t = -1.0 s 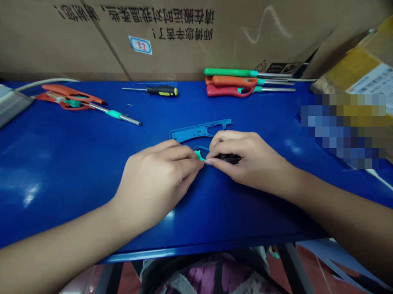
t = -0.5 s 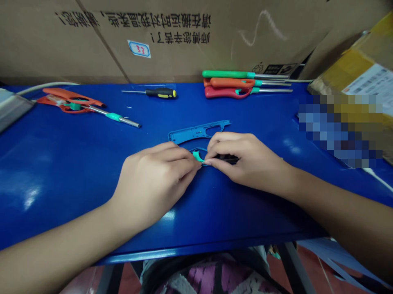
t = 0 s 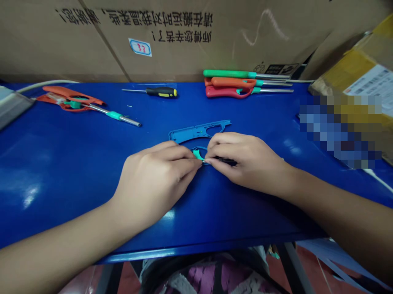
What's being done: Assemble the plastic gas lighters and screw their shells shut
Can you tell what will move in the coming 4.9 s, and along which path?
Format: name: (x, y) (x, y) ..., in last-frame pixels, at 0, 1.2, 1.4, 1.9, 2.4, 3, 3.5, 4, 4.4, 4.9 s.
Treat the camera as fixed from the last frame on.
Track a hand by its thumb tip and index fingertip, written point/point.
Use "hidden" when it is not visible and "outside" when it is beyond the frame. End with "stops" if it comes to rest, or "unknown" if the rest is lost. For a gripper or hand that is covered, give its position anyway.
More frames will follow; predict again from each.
left hand: (200, 166)/(199, 167) (197, 164)/(201, 165) (197, 163)/(200, 165) (197, 163)/(200, 163) (191, 157)/(191, 162) (197, 164)/(196, 162) (199, 162)/(199, 164) (201, 168)/(200, 168) (200, 168)/(200, 170) (198, 165)/(200, 170)
right hand: (210, 158)/(209, 165) (210, 159)/(208, 164) (210, 158)/(208, 164) (210, 160)/(208, 166) (212, 158)/(210, 165) (213, 160)/(210, 165) (212, 161)/(210, 167) (214, 164)/(212, 167) (215, 167)/(213, 170) (217, 168)/(212, 171)

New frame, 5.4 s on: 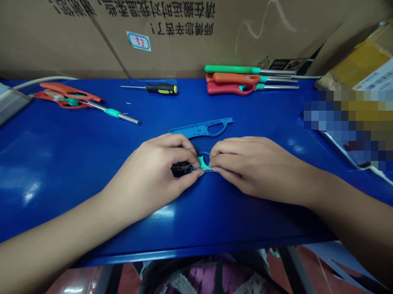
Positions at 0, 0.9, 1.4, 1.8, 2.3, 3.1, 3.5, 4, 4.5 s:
left hand: (202, 169)/(200, 171) (200, 166)/(202, 169) (198, 168)/(198, 170) (200, 167)/(200, 169) (202, 170)/(203, 173) (196, 168)/(202, 169) (199, 172)/(206, 168) (200, 170)/(203, 168) (195, 166)/(199, 162)
right hand: (218, 169)/(214, 172) (221, 165)/(216, 172) (220, 167)/(212, 172) (219, 168)/(212, 172) (218, 165)/(214, 172) (218, 164)/(214, 172) (218, 161)/(213, 168) (216, 163)/(214, 171) (228, 163)/(223, 167)

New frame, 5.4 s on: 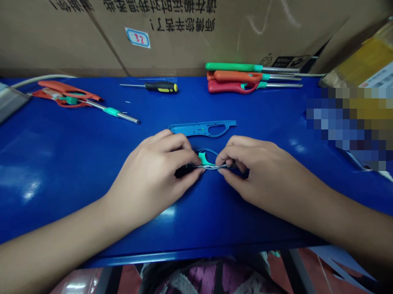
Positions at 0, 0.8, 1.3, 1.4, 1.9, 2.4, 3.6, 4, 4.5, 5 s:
blue lighter body with green trigger and metal nozzle: (203, 160) (203, 158) (200, 152) (200, 152) (200, 149) (201, 150) (203, 162) (203, 160) stops
left hand: (199, 165)/(199, 167) (203, 170)/(207, 169) (203, 174)/(204, 168) (203, 174)/(203, 169) (203, 174)/(203, 163) (203, 170)/(201, 164) (207, 179)/(205, 177) (207, 176)/(204, 175) (203, 170)/(204, 170) (204, 165)/(205, 166)
right hand: (227, 167)/(220, 169) (223, 163)/(220, 172) (219, 166)/(217, 172) (220, 166)/(218, 173) (217, 167)/(214, 173) (217, 169)/(215, 175) (220, 166)/(215, 169) (219, 164)/(216, 169) (216, 172)/(213, 169) (221, 164)/(215, 169)

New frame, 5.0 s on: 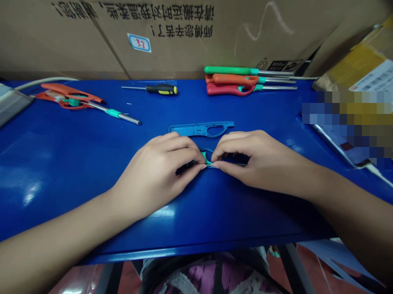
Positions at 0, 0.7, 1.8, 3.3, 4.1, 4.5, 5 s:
blue plastic lighter shell half: (201, 129) (201, 129) (201, 129) (201, 129) (201, 129) (194, 131) (187, 130)
left hand: (203, 164)/(204, 165) (199, 165)/(207, 162) (199, 164)/(210, 161) (202, 185)/(209, 179) (196, 177)/(202, 172) (171, 139)/(175, 136) (181, 133)/(180, 122)
right hand: (219, 163)/(213, 167) (217, 164)/(213, 166) (222, 162)/(212, 166) (222, 162)/(213, 166) (226, 162)/(216, 159) (230, 151)/(221, 150) (212, 158)/(208, 154)

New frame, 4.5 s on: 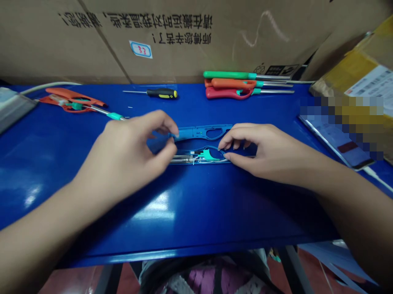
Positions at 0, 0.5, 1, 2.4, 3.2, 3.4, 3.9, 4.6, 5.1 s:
blue plastic lighter shell half: (193, 134) (186, 134) (195, 133) (205, 145) (199, 165) (199, 163) (199, 156) (195, 155) (195, 155)
left hand: (171, 143)/(175, 139) (181, 136)/(180, 126) (193, 156)/(190, 149) (188, 152)/(195, 137) (186, 174)/(190, 158) (187, 169)/(188, 160) (193, 169)/(204, 145) (185, 165)/(190, 152) (185, 165)/(190, 153)
right hand: (228, 154)/(220, 152) (211, 160)/(207, 157) (210, 160)/(202, 156) (220, 159)/(215, 142) (214, 173)/(208, 155) (219, 176)/(208, 160) (213, 145)/(208, 154) (211, 168)/(204, 151) (212, 166)/(205, 149)

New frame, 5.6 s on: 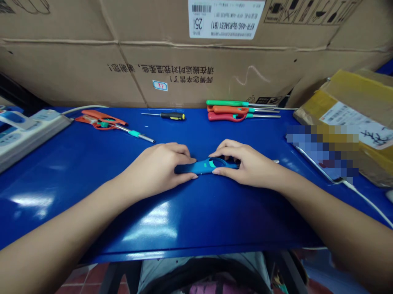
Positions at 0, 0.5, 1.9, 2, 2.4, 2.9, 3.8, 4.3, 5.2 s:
blue plastic lighter shell half: (201, 167) (204, 164) (204, 156) (204, 156) (204, 158) (206, 158) (210, 159) (207, 150) (205, 150)
blue lighter body with green trigger and metal nozzle: (209, 169) (208, 168) (209, 159) (210, 157) (210, 160) (210, 162) (214, 161) (212, 152) (211, 152)
left hand: (193, 175)/(195, 165) (197, 171)/(200, 162) (197, 166)/(196, 164) (196, 166)/(195, 164) (203, 169)/(205, 161) (200, 170)/(203, 162) (206, 173)/(211, 162) (198, 160)/(201, 149) (195, 161)/(202, 150)
right hand: (214, 171)/(208, 160) (211, 171)/(205, 161) (226, 155)/(225, 154) (226, 156)/(221, 153) (224, 159)/(223, 158) (227, 162)/(223, 156) (226, 161)/(221, 157) (228, 154)/(220, 148) (232, 151)/(229, 150)

